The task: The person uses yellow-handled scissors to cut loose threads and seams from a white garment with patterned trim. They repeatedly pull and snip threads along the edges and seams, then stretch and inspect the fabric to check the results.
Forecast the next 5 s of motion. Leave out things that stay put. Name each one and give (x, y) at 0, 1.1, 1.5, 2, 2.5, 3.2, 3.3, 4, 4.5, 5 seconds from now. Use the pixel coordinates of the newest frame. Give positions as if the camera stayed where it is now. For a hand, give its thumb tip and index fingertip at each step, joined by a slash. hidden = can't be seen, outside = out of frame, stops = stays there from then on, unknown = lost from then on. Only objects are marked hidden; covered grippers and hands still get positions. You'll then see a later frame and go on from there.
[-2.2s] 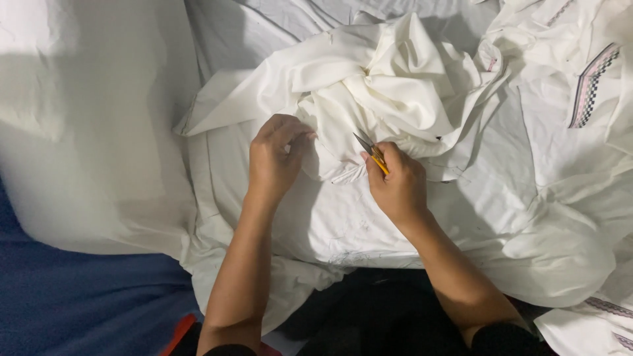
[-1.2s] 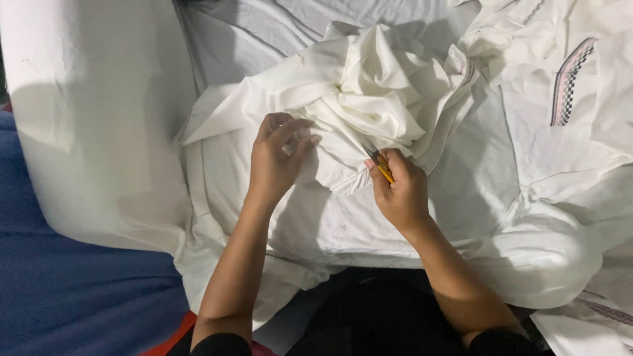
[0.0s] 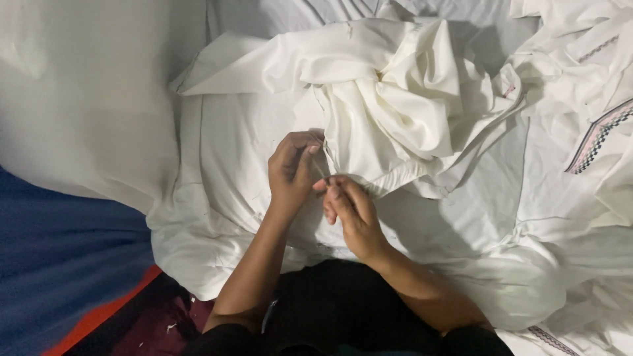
yellow-handled thread snips: (325, 180) (330, 173) (331, 172) (396, 190) (424, 212) (420, 236) (429, 243) (493, 225) (550, 199) outside
white shirt with patterned trim: (374, 99) (368, 96) (368, 97) (365, 97) (381, 107) (384, 153) (385, 158) (394, 162) (406, 151) (437, 162)
left hand: (314, 143)/(319, 146) (314, 144)/(319, 149) (312, 147)/(317, 155) (318, 175)/(327, 182) (346, 179)/(343, 182) (316, 224)/(316, 206) (330, 234)/(308, 200) (365, 223)/(353, 206) (349, 165)/(345, 174) (309, 125)/(326, 114)
right hand: (337, 187)/(317, 186) (338, 168)/(321, 181) (335, 170)/(321, 182) (371, 181)/(386, 184) (422, 194)/(423, 208) (390, 226)/(404, 222) (396, 234)/(399, 220) (465, 216)/(458, 210) (523, 189)/(513, 186) outside

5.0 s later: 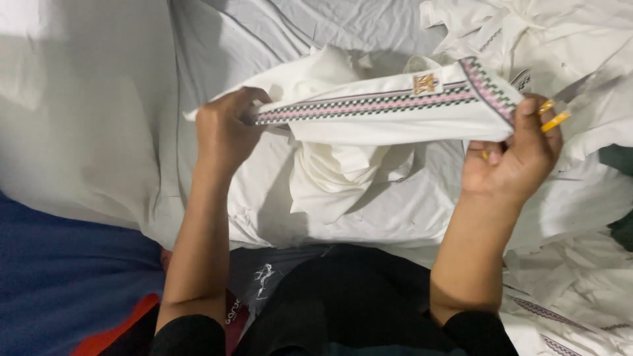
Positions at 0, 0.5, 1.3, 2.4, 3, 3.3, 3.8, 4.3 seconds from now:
yellow-handled thread snips: (556, 112) (614, 90) (574, 87) (520, 90) (434, 107) (414, 125) (353, 147) (356, 144)
white shirt with patterned trim: (356, 124) (371, 100) (354, 104) (344, 118) (338, 118) (335, 119) stops
left hand: (257, 117)/(266, 104) (185, 75)/(182, 70) (129, 96)/(122, 91) (214, 141)/(211, 139) (259, 145)/(251, 125) (253, 140)/(256, 127) (207, 107)/(219, 111) (217, 123)/(195, 110)
right hand: (529, 102)/(520, 113) outside/(631, 51) (585, 60)/(583, 58) (494, 84)/(499, 88) (412, 99)/(419, 97) (400, 112)/(406, 110) (338, 145)/(350, 127) (341, 141)/(352, 128)

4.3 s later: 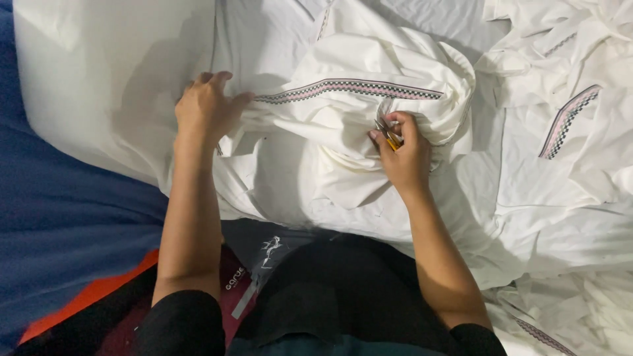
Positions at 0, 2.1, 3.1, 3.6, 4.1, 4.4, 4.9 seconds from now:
yellow-handled thread snips: (390, 138) hidden (598, 190) (458, 159) (433, 172) (336, 188) (321, 181)
white shirt with patterned trim: (368, 107) (388, 122) (381, 130) (371, 124) (373, 123) (375, 127) (380, 131)
left hand: (249, 94)/(229, 76) (162, 109)/(174, 104) (282, 133)/(284, 137) (314, 150)/(310, 132) (301, 143)/(297, 148) (304, 145)/(302, 152) (302, 148)/(302, 154)
right hand: (374, 133)/(388, 122) outside (578, 167)/(571, 188) (448, 142)/(457, 147) (421, 156)/(433, 153) (343, 183)/(325, 192) (326, 169)/(309, 184)

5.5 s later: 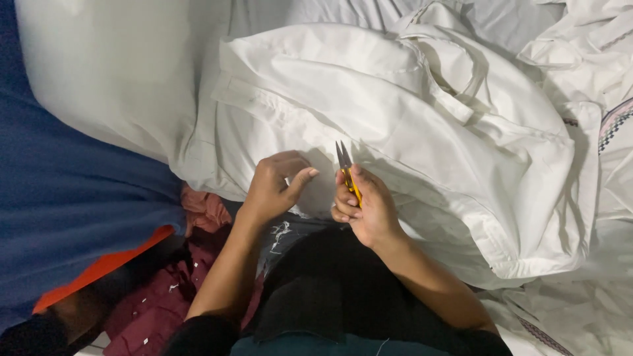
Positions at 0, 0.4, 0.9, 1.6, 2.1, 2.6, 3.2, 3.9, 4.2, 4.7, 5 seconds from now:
yellow-handled thread snips: (348, 175) (356, 167) (351, 164) (348, 169) (296, 151) (294, 143) (294, 151) (289, 146) (287, 144) (290, 138) (291, 144)
left hand: (320, 168)/(314, 179) (252, 91)/(251, 89) (239, 133)/(241, 137) (261, 99)/(259, 103) (269, 116)/(268, 118) (269, 118)/(269, 122) (266, 114)/(265, 119) (266, 114)/(265, 118) (264, 115)/(265, 118) (256, 111)/(256, 117) (256, 111)/(256, 117)
right hand: (355, 163)/(337, 178) (364, 158)/(345, 172) (360, 157)/(344, 169) (354, 161)/(340, 172) (299, 140)/(287, 158) (298, 127)/(286, 146) (296, 138)/(287, 155) (289, 136)/(285, 155) (285, 129)/(281, 148) (289, 129)/(285, 146) (292, 135)/(287, 154)

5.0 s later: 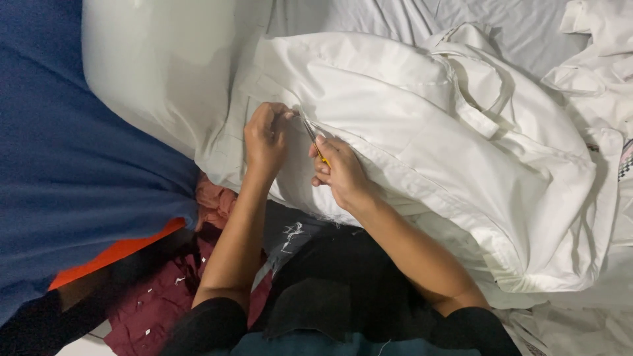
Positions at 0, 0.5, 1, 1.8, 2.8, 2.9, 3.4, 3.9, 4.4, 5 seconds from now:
yellow-handled thread snips: (316, 144) (314, 141) (319, 138) (330, 145) (350, 161) (359, 165) (458, 211) (511, 211) (500, 219) (491, 218)
white shirt with patterned trim: (435, 136) (435, 137) (434, 137) (434, 137) (434, 137) (434, 137) (434, 137) (436, 147) (444, 148) (442, 147)
left hand: (288, 110)/(287, 115) (284, 113)/(285, 117) (234, 107)/(241, 112) (301, 121)/(303, 114) (331, 139)/(322, 103) (336, 161)/(335, 125) (323, 116)/(325, 101) (351, 163)/(376, 136) (356, 146)/(352, 124) (361, 147)/(355, 145)
right hand: (318, 136)/(311, 154) (318, 131)/(308, 149) (323, 129)/(314, 146) (333, 134)/(323, 150) (355, 154)/(339, 167) (365, 160)/(348, 170) (443, 205)/(442, 204) (506, 201)/(495, 209) (488, 200)/(492, 209) (485, 201)/(486, 209)

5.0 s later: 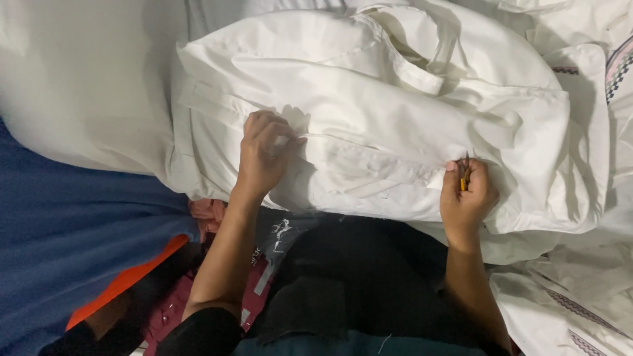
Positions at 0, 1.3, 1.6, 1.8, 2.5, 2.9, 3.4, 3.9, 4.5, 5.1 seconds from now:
yellow-handled thread snips: (464, 178) (402, 174) (342, 162) (324, 171) (317, 178) (314, 180) (312, 177) (312, 176) (304, 187) (291, 175)
white shirt with patterned trim: (394, 114) (377, 113) stops
left hand: (303, 137)/(294, 137) (293, 145)/(295, 148) (291, 150)/(294, 154) (290, 146)/(293, 150) (292, 148)/(292, 152) (290, 147)/(289, 152) (292, 147)/(289, 152) (293, 148)/(289, 152) (261, 142)/(265, 150) (259, 154)/(263, 159)
right hand: (454, 161)/(458, 169) (394, 176)/(395, 163) (348, 155)/(323, 163) (329, 161)/(309, 175) (323, 166)/(306, 182) (319, 168)/(303, 184) (320, 165)/(303, 181) (317, 164)/(303, 178) (309, 173)/(294, 190) (291, 161)/(284, 179)

